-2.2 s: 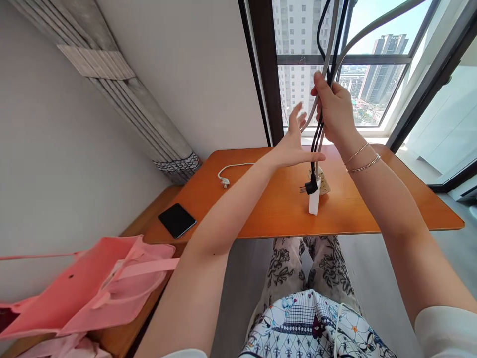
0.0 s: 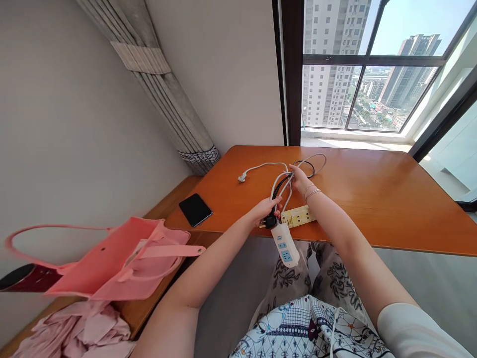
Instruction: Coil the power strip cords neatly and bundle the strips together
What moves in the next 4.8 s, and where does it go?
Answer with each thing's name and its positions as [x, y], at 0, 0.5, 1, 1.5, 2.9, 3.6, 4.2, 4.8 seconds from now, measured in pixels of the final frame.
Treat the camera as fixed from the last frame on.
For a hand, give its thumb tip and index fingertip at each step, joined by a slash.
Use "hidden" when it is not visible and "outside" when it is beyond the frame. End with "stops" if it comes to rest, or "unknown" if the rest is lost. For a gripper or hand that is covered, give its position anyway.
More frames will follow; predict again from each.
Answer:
pair of white and yellow power strips with cords: [286, 229] [285, 221] [289, 222] [277, 219] [274, 221] [309, 183] [322, 185] [327, 190]
left hand: [287, 194]/[280, 200] [300, 199]/[293, 200] [302, 199]/[296, 205] [298, 196]/[285, 200] [285, 177]/[274, 186] [315, 163]/[308, 166] [324, 181]/[324, 177] [332, 188]/[339, 177]
right hand: [287, 161]/[289, 167] [333, 130]/[335, 131] [362, 135]/[365, 142] [365, 161]/[353, 179] [332, 193]/[329, 185] [326, 160]/[324, 160] [313, 172]/[324, 177] [317, 186]/[327, 190]

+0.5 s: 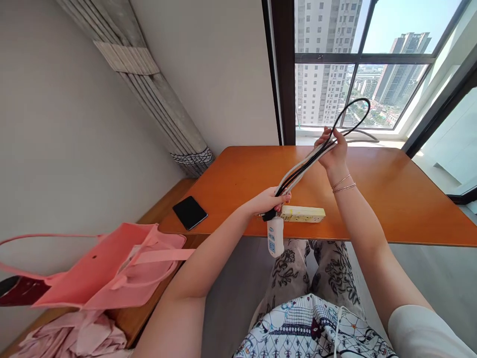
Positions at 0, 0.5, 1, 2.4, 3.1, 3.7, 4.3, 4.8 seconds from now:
pair of white and yellow power strips with cords: [282, 221] [286, 222] [273, 219] [271, 221] [304, 182] [317, 184] [322, 189] [314, 197]
left hand: [296, 198]/[289, 199] [298, 198]/[292, 205] [294, 195]/[281, 200] [279, 177]/[269, 186] [310, 162]/[303, 166] [319, 179]/[319, 176] [327, 186]/[334, 176] [318, 186]/[324, 175]
right hand: [327, 129]/[329, 130] [355, 134]/[359, 140] [360, 159]/[348, 177] [328, 192]/[325, 183] [320, 159]/[319, 159] [309, 172]/[319, 176] [312, 184]/[322, 188] [335, 187]/[319, 189]

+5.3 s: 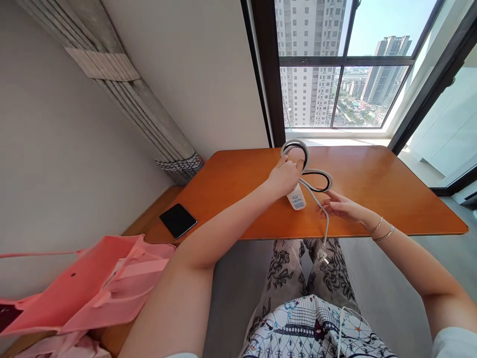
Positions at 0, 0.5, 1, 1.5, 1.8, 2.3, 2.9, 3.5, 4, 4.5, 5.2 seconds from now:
pair of white and yellow power strips with cords: [297, 194] [297, 195] [297, 199] [299, 202] [294, 204] [288, 199] [290, 204] [292, 204] [290, 207] [298, 202] [305, 203]
left hand: [292, 175]/[299, 164] [293, 184]/[295, 176] [295, 193]/[304, 187] [304, 206]/[309, 204] [302, 201]/[303, 194] [297, 180]/[302, 155] [297, 184]/[311, 167] [302, 182]/[303, 157] [303, 179]/[309, 174] [301, 175]/[305, 172] [308, 173]/[305, 177]
right hand: [326, 202]/[314, 190] [332, 196]/[336, 175] [330, 183]/[325, 176] [303, 166]/[300, 172] [299, 172]/[303, 178] [302, 170]/[307, 175] [315, 174]/[308, 169] [320, 165]/[311, 171] [310, 175]/[307, 175] [310, 186]/[309, 180] [314, 179]/[318, 168]

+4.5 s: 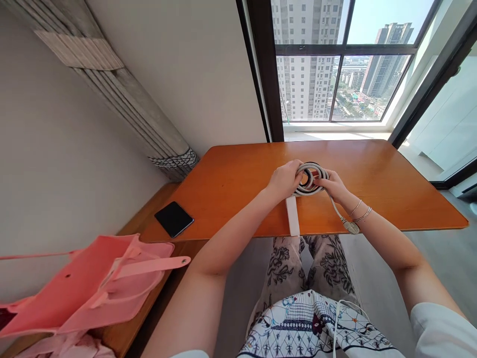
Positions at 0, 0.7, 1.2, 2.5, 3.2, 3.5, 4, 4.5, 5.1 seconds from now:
pair of white and yellow power strips with cords: [298, 198] [305, 199] [305, 198] [309, 202] [321, 202] [322, 203] [328, 198] [320, 200] [315, 198]
left hand: [301, 170]/[306, 168] [309, 168]/[306, 173] [308, 164]/[304, 170] [306, 166]/[306, 175] [310, 170]/[310, 168] [317, 165]/[320, 163] [314, 167]/[316, 161] [321, 179]/[317, 170] [310, 182]/[309, 152]
right hand: [311, 182]/[309, 175] [314, 175]/[318, 163] [314, 176]/[315, 177] [313, 185]/[313, 182] [311, 184]/[320, 188] [312, 183]/[321, 187] [327, 164]/[327, 163] [323, 159]/[320, 159] [306, 160]/[297, 148]

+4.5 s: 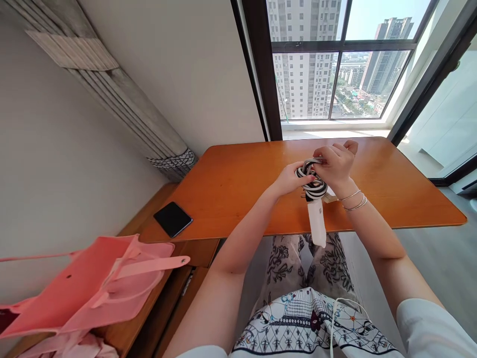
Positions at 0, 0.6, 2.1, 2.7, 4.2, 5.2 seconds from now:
pair of white and yellow power strips with cords: [317, 199] [311, 197] [301, 188] [298, 191] [222, 180] [218, 177]
left hand: [317, 177]/[314, 169] [306, 181]/[306, 150] [286, 199]/[296, 188] [290, 194]/[293, 189] [228, 185]/[215, 171] [227, 189]/[215, 171]
right hand: [319, 157]/[316, 157] [302, 159]/[293, 147] [311, 136]/[316, 134] [297, 190]/[298, 190] [301, 195]/[299, 192] [301, 197]/[299, 194]

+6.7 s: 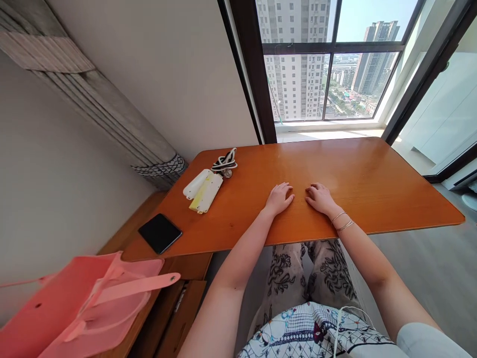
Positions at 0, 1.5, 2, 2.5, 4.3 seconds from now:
left hand: [292, 196]/[292, 189] [292, 197]/[292, 191] [293, 196]/[293, 190] [293, 196]/[293, 190] [215, 193]/[196, 188]

